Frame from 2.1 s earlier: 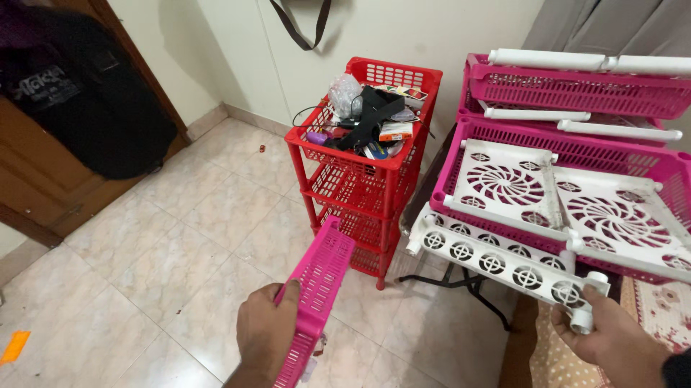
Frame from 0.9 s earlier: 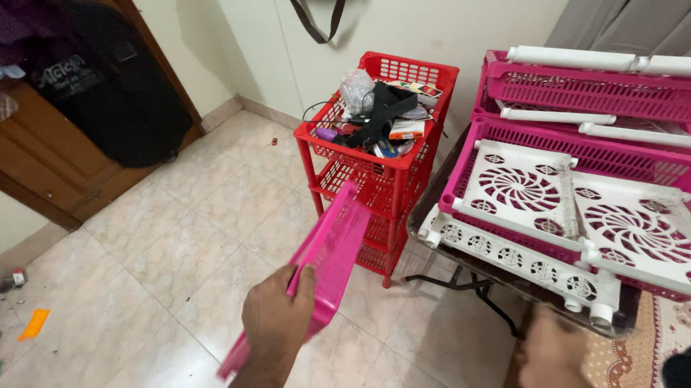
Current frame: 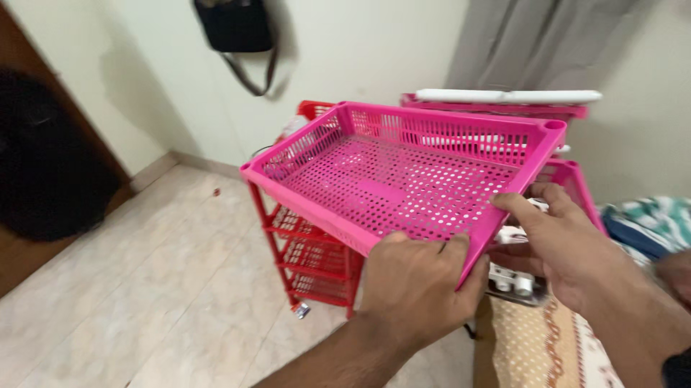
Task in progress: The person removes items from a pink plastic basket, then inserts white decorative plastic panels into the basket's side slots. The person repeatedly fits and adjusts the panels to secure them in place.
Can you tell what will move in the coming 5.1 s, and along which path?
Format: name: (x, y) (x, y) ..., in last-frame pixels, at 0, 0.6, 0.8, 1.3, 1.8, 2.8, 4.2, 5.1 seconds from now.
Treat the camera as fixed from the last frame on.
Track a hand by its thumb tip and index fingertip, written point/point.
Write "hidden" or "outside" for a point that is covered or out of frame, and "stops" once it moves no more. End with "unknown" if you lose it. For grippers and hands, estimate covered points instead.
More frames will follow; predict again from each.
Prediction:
pink plastic basket: (405, 178) (507, 170) (511, 181) (498, 205) (501, 202) (490, 200) (498, 200) (497, 188)
left hand: (482, 263)/(456, 266) (681, 325)/(615, 243) (568, 263)/(530, 187) (435, 222)/(438, 200) (434, 222)/(444, 186) (331, 330)/(336, 349) (489, 203)/(455, 224) (496, 202)/(485, 204)
right hand: (498, 198)/(506, 190) (655, 205)/(648, 209) (671, 205)/(655, 212) (621, 206)/(615, 214) (643, 201)/(632, 202) outside (678, 223)/(685, 239) (639, 225)/(632, 231)

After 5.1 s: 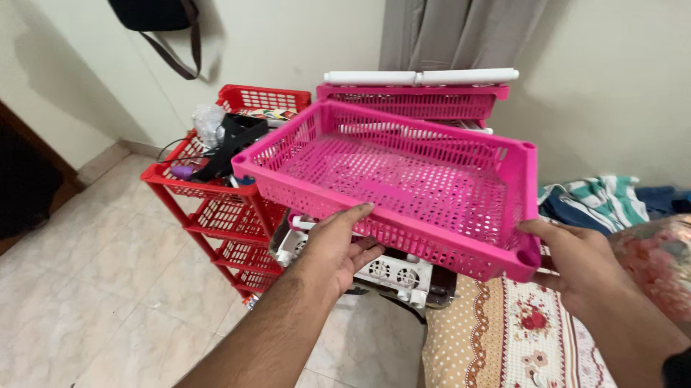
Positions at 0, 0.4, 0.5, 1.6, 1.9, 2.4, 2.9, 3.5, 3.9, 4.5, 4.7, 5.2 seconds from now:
pink plastic basket: (391, 185) (346, 209) (327, 213) outside outside outside outside outside (110, 380) (80, 386) outside (101, 376)
narrow white panel with circle cutouts: (362, 264) (362, 264) (362, 264) (362, 264) (362, 264) (356, 260) (358, 261) (298, 309) (219, 325) (217, 302) (218, 326) (210, 357)
left hand: (368, 208)/(367, 208) (283, 230)/(295, 235) (252, 241)/(275, 243) outside/(154, 385) outside/(173, 387) (186, 353)/(196, 378) (139, 368)/outside (92, 360)/(120, 383) (61, 348)/(96, 369) (21, 355)/(65, 381) outside/(53, 377) (19, 361)/(85, 374)
right hand: (526, 228)/(523, 233) (487, 233)/(486, 240) (476, 228)/(476, 239) outside (321, 315)/(345, 292) (375, 282)/(385, 250) (379, 290)/(382, 269) (294, 339)/(317, 313) (211, 342)/(228, 342) (239, 310)/(221, 323) (237, 346)/(225, 314) (232, 345)/(206, 339)

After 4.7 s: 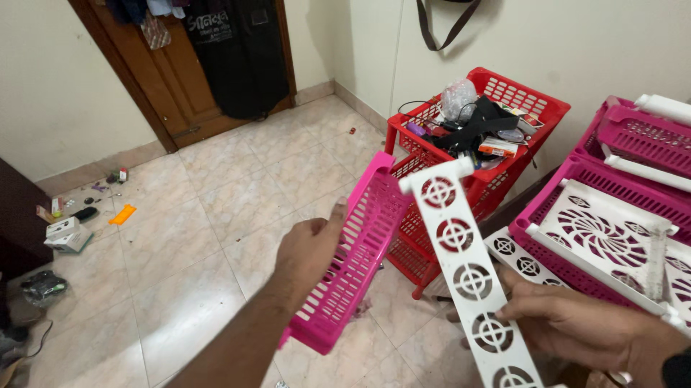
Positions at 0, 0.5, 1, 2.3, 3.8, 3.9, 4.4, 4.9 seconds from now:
pink plastic basket: (348, 257) (374, 261) (362, 252) (372, 278) (339, 265) (340, 264) (341, 252) (352, 264)
narrow white panel with circle cutouts: (473, 282) (464, 303) (423, 246) (438, 278) (502, 226) (480, 219) (395, 260) (397, 259)
left hand: (341, 202)/(340, 240) (360, 219)/(361, 252) (371, 261)/(352, 250) (358, 241)/(363, 270) (344, 225)/(349, 246) (345, 222)/(350, 244) (347, 205)/(355, 227) (377, 211)/(366, 237)
right hand: (497, 311)/(468, 274) (503, 309)/(451, 285) (448, 228)/(469, 169) (410, 261)/(429, 228) (483, 253)/(457, 198) (467, 254)/(429, 210) (411, 292)/(353, 281) (410, 290)/(358, 279)

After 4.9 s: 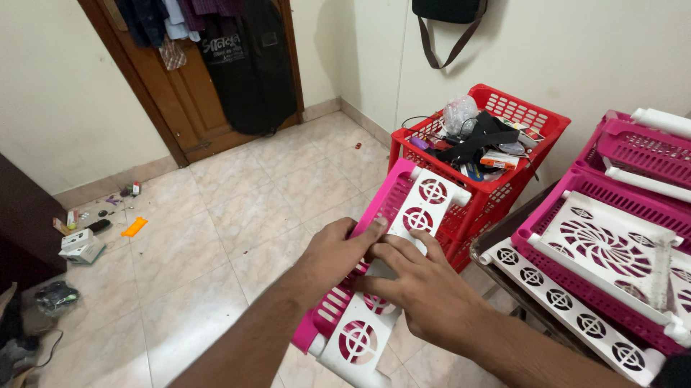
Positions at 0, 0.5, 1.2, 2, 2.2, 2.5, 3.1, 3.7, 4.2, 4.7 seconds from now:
pink plastic basket: (354, 269) (360, 254) (365, 254) (367, 242) (369, 265) (371, 260) (377, 281) (363, 288) (299, 271) (301, 273)
narrow white panel with circle cutouts: (397, 265) (395, 259) (401, 241) (419, 215) (417, 227) (393, 234) (390, 247) (382, 249) (333, 284) (329, 295)
left hand: (378, 219)/(368, 244) (397, 255)/(374, 246) (390, 230)/(378, 228) (349, 171)/(385, 190) (379, 177)/(386, 183) (394, 177)/(341, 186) (404, 192)/(336, 203) (401, 206)/(332, 200) (373, 295)/(365, 222) (365, 317)/(372, 242)
right hand: (410, 295)/(360, 285) (410, 283)/(422, 234) (406, 232)/(412, 221) (368, 218)/(417, 175) (370, 240)/(423, 188) (357, 285)/(420, 192) (350, 299)/(414, 206) (348, 294)/(410, 215) (400, 290)/(403, 198) (389, 312)/(398, 227)

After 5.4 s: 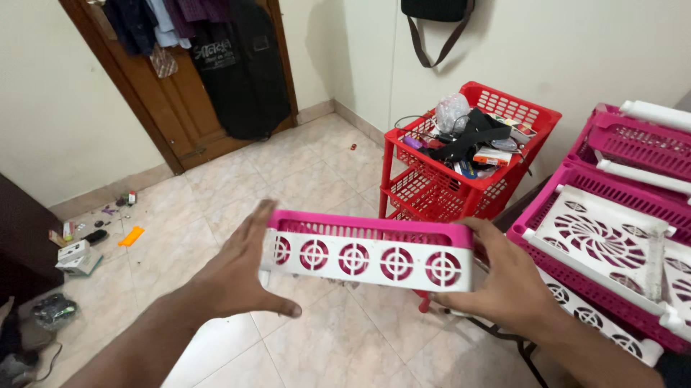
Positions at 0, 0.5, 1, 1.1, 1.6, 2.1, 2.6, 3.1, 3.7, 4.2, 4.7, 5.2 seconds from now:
pink plastic basket: (365, 235) (366, 238) (367, 247) (364, 251) (388, 295) (373, 270) (320, 273) (317, 282) (379, 277) (379, 301) (358, 303) (347, 302)
narrow white panel with circle cutouts: (356, 260) (368, 269) (411, 283) (413, 287) (440, 270) (475, 267) (460, 306) (479, 326) (425, 346) (368, 368) hidden hidden
left hand: (305, 316)/(273, 192) (284, 289)/(280, 211) (348, 307)/(326, 234) (347, 321)/(330, 239) (346, 288)/(304, 187) (317, 313)/(300, 209) (322, 289)/(334, 234) (359, 311)/(368, 257) (301, 291)/(289, 164) (369, 260)/(341, 289) (371, 270)/(345, 290) (346, 266)/(343, 295)
right hand: (429, 297)/(462, 216) (448, 307)/(464, 228) (350, 325)/(360, 221) (351, 323)/(362, 225) (382, 293)/(397, 214) (440, 286)/(447, 207) (449, 307)/(480, 209) (379, 330)/(395, 255) (460, 353)/(469, 289) (489, 367)/(506, 297) (575, 345)/(599, 308) (574, 334)/(580, 296)

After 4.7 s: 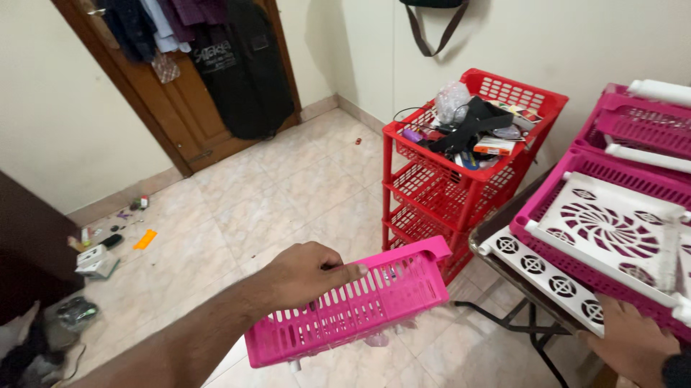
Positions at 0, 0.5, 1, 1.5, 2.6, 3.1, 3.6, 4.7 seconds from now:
pink plastic basket: (348, 304) (337, 303) (334, 277) (329, 235) (351, 223) (352, 217) (365, 220) (357, 217)
narrow white panel with circle cutouts: (561, 286) (560, 284) (511, 277) (392, 247) (353, 223) (356, 225) (367, 216) (353, 215)
left hand: (360, 271)/(335, 291) (335, 267)/(335, 296) (328, 240)/(333, 263) (307, 213)/(324, 231) (338, 205)/(359, 221) (339, 201)/(361, 218) (350, 200)/(370, 222) (348, 189)/(367, 211)
right hand: (584, 338)/(609, 299) (585, 326)/(590, 287) (529, 330)/(542, 290) (402, 286)/(441, 253) (366, 261)/(416, 226) (373, 268)/(416, 230) (380, 260)/(427, 222) (375, 266)/(420, 223)

